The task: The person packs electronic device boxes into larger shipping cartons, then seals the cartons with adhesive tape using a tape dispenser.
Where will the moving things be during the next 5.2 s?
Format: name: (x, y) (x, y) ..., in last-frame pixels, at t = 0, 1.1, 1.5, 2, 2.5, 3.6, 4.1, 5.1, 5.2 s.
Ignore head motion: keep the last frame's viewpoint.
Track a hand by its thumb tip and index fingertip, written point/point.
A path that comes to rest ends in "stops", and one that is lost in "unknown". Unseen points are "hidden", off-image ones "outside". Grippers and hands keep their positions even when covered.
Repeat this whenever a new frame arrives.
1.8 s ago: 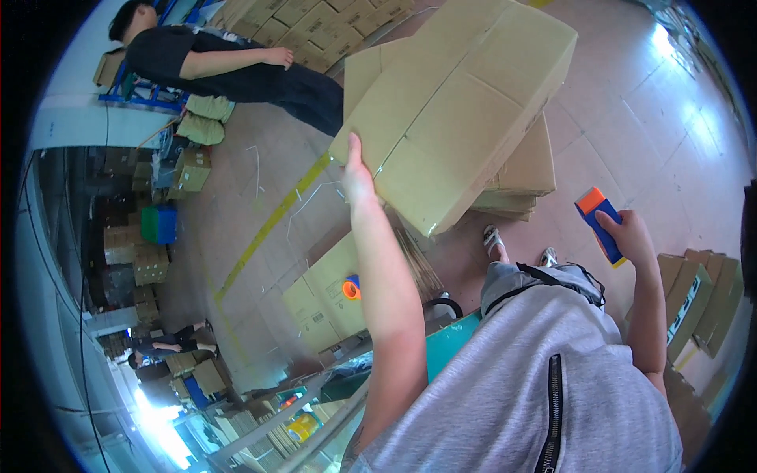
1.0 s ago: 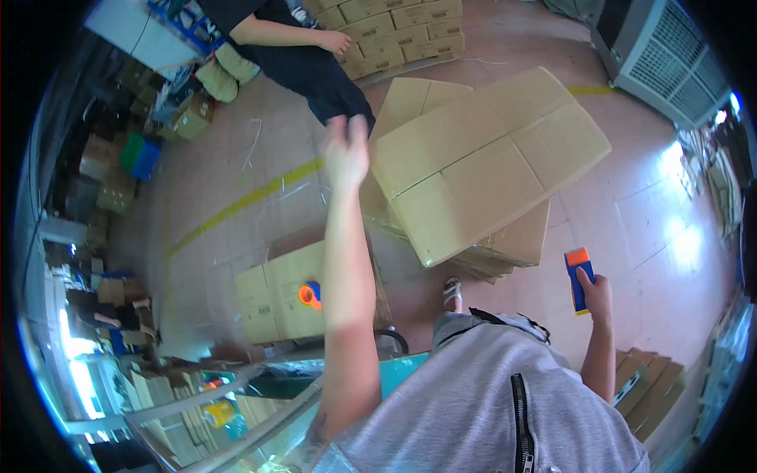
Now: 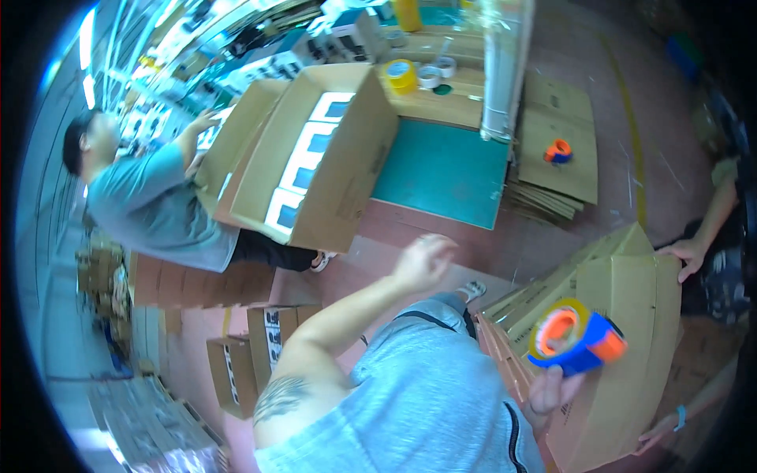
blue and orange handheld tape dispenser: (575, 339) (422, 98) (459, 154) (403, 171) (494, 116) (463, 123) (421, 125) (349, 162) (347, 161)
cardboard carton of microphone boxes: (317, 156) (304, 164) (317, 165) (328, 164) (338, 168) (339, 162) (345, 174) (327, 170) (327, 170)
left hand: (447, 253)/(452, 243) (269, 250)/(268, 221) (268, 201)/(276, 171) (252, 207)/(292, 193) (292, 189)/(292, 164) (336, 159)/(324, 135) (344, 185)/(336, 159) (321, 156)/(332, 156) (321, 156)/(331, 159)
right hand: (553, 366)/(576, 343) (412, 105)/(433, 104) (445, 154)/(457, 161) (397, 197)/(410, 167) (471, 127)/(491, 119) (460, 142)/(469, 118) (410, 139)/(427, 123) (345, 164)/(353, 163) (343, 165)/(352, 163)

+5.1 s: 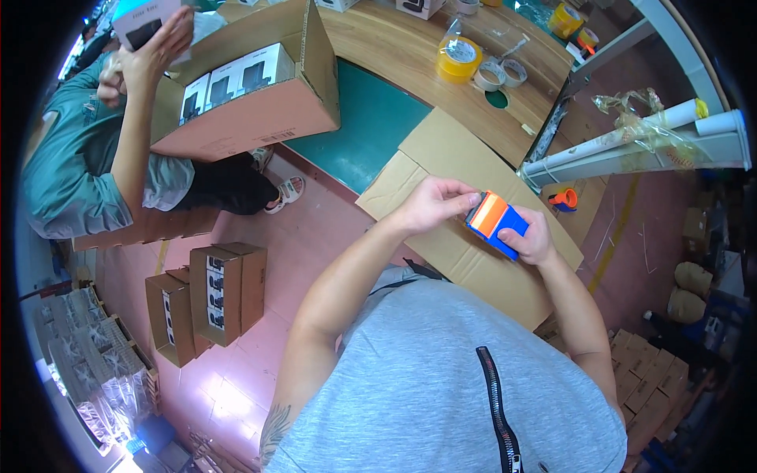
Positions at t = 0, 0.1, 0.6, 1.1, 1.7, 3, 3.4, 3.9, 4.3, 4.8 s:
blue and orange handheld tape dispenser: (497, 223) (496, 222) (491, 228) (487, 221) (501, 242) (562, 313) (567, 318) (563, 317) (593, 295) (582, 333)
cardboard carton of microphone boxes: (471, 219) (471, 219) (471, 219) (468, 219) (482, 227) (485, 233) (488, 231) (481, 227) (475, 220) (493, 228)
left hand: (477, 195)/(481, 195) (475, 194)/(478, 198) (389, 130)/(391, 140) (402, 145)/(380, 141) (429, 122)/(388, 105) (540, 273)/(555, 245) (539, 278)/(557, 248) (532, 318)/(545, 295) (551, 313)/(549, 300) (608, 302)/(598, 312)
right hand: (496, 232)/(496, 221) (494, 232)/(495, 220) (488, 231)/(500, 234) (483, 220)/(499, 231) (502, 251)/(515, 251) (563, 317)/(572, 322) (566, 324)/(575, 327) (548, 310)/(559, 303) (593, 297)/(589, 303) (567, 349)/(585, 343)

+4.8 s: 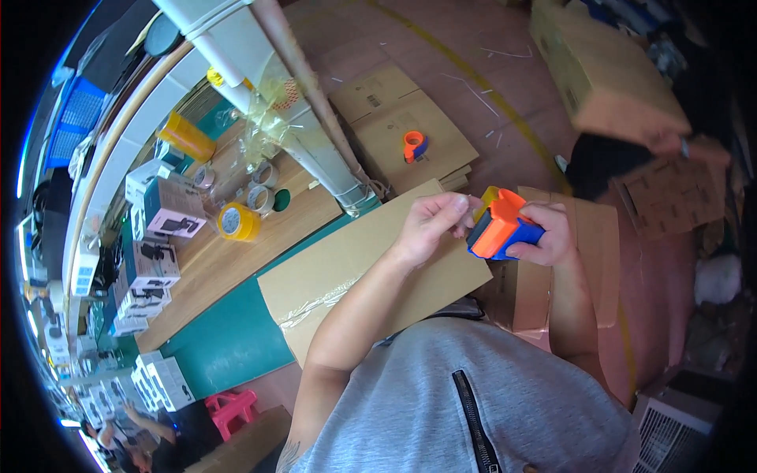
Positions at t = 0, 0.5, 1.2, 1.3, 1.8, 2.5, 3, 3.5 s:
blue and orange handheld tape dispenser: (502, 226) (501, 258) (511, 287) (516, 314) (502, 305) (518, 325) (525, 257) (499, 188)
cardboard carton of microphone boxes: (373, 270) (373, 270) (381, 263) (384, 265) (389, 271) (378, 254) (372, 271) (366, 254)
left hand: (460, 198)/(480, 203) (448, 168)/(439, 175) (430, 174)/(421, 161) (430, 174)/(419, 159) (471, 218)/(450, 206) (487, 312)/(486, 289) (411, 198)/(396, 190) (304, 324)/(303, 315)
right hand: (507, 255)/(518, 222) (500, 259)/(512, 271) (511, 284)/(514, 300) (514, 312)/(521, 326) (494, 307)/(516, 315) (517, 313)/(524, 327) (525, 260)/(521, 259) (503, 183)/(497, 185)

